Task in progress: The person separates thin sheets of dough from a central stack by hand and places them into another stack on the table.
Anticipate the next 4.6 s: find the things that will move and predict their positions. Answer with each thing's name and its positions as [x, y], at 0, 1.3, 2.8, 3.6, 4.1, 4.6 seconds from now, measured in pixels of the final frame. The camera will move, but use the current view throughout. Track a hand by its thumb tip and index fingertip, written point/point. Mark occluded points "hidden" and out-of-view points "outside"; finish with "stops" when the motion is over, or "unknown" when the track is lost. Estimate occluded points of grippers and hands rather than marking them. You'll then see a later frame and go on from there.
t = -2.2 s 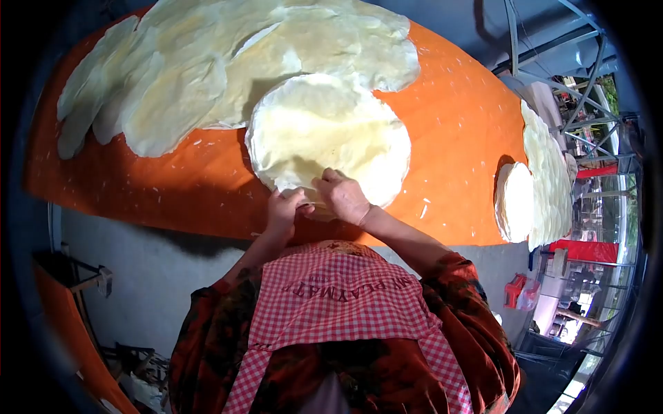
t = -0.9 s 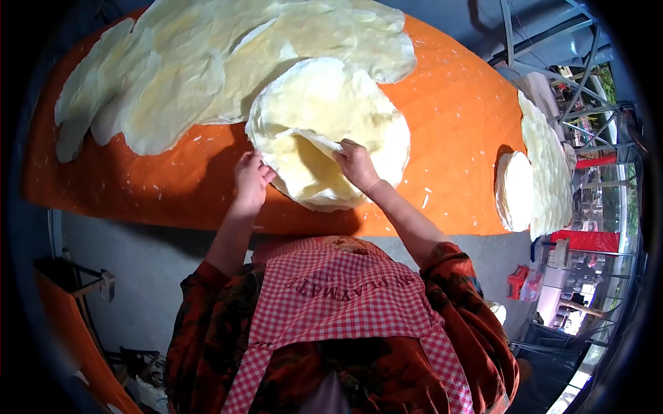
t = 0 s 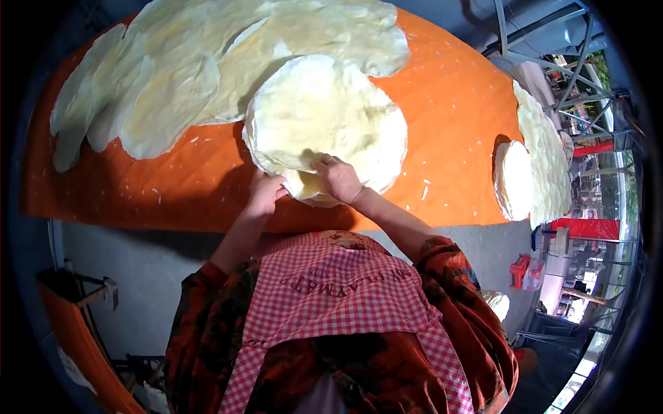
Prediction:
bunch of thin round dough sheets: [325, 122] [411, 43] [366, 106] [338, 117] [338, 118] [339, 137]
left hand: [284, 172]/[275, 160] [301, 192]/[295, 188] [292, 182]/[282, 163] [287, 187]/[286, 178] [274, 166]/[291, 166] [285, 178]/[292, 171]
right hand: [323, 173]/[316, 163] [446, 26]/[442, 17] [396, 81]/[393, 69] [337, 153]/[332, 150] [363, 112]/[352, 107] [320, 198]/[316, 183]

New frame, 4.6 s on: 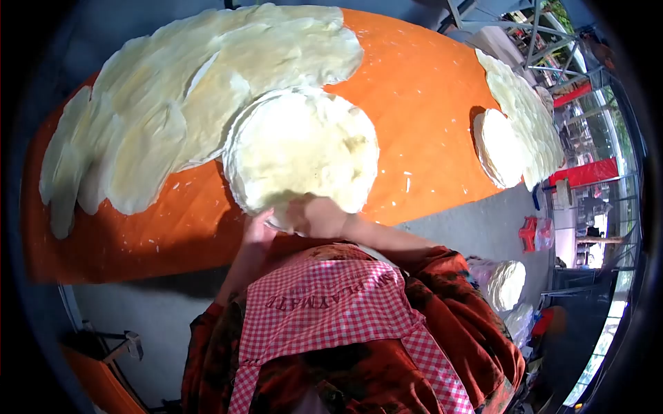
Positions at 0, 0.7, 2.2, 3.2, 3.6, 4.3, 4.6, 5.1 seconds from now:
bunch of thin round dough sheets: [307, 153] [294, 162] [302, 148] [301, 142] [302, 144] [305, 139] [295, 100] [312, 159]
left hand: [266, 204]/[272, 196] [241, 213]/[250, 208] [263, 203]/[274, 193] [277, 205]/[271, 190] [276, 200]/[273, 193] [261, 186]/[271, 183] [254, 177]/[262, 165] [277, 194]/[279, 187]
right hand: [301, 216]/[294, 203] [367, 187]/[364, 192] [337, 181]/[346, 157] [314, 193]/[302, 175] [312, 205]/[301, 185] [309, 170]/[311, 163] [372, 60]/[365, 53] [371, 159]/[369, 157]

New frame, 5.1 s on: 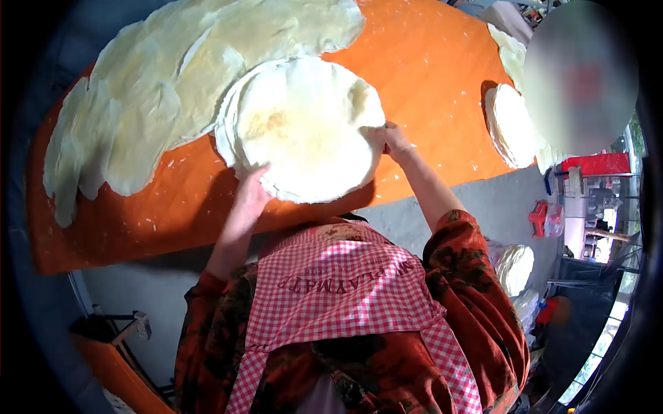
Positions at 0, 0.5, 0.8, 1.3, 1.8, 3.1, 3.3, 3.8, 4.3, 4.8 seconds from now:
bunch of thin round dough sheets: [309, 129] [353, 91] [435, 66] [433, 116] [428, 117] [430, 118] [424, 120] stops
round dough sheet with brown spots: hidden hidden [299, 121] [299, 121] [299, 121] [299, 121] [299, 121] [294, 113] [290, 128] [289, 130]
left hand: [269, 166]/[272, 159] [304, 128]/[293, 109] [405, 90]/[395, 73] [405, 149]/[405, 143] [399, 150]/[398, 144] [408, 161]/[403, 158] [360, 189]/[359, 192] [279, 193]/[293, 184] [234, 196]/[271, 170] [227, 205]/[255, 171]
right hand: [371, 129]/[369, 127] [413, 68]/[411, 55] [503, 94]/[502, 84] [443, 164]/[447, 140] [437, 155]/[439, 142] [439, 184]/[437, 154] [408, 176]/[404, 151] [343, 128]/[338, 124] [323, 196]/[301, 171] [299, 217]/[280, 187]

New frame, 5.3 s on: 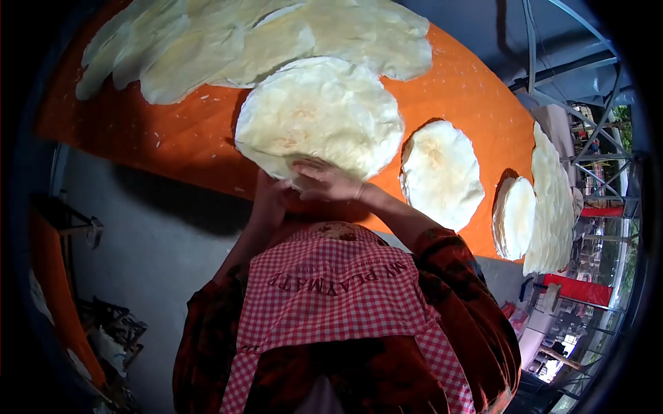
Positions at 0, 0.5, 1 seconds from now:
round dough sheet with brown spots: [319, 124] [319, 123] [340, 115]
left hand: [286, 179]/[282, 157] [293, 189]/[285, 164] [284, 187]/[281, 177]
right hand: [303, 196]/[295, 165] [305, 192]/[297, 162] [368, 59]/[368, 56]

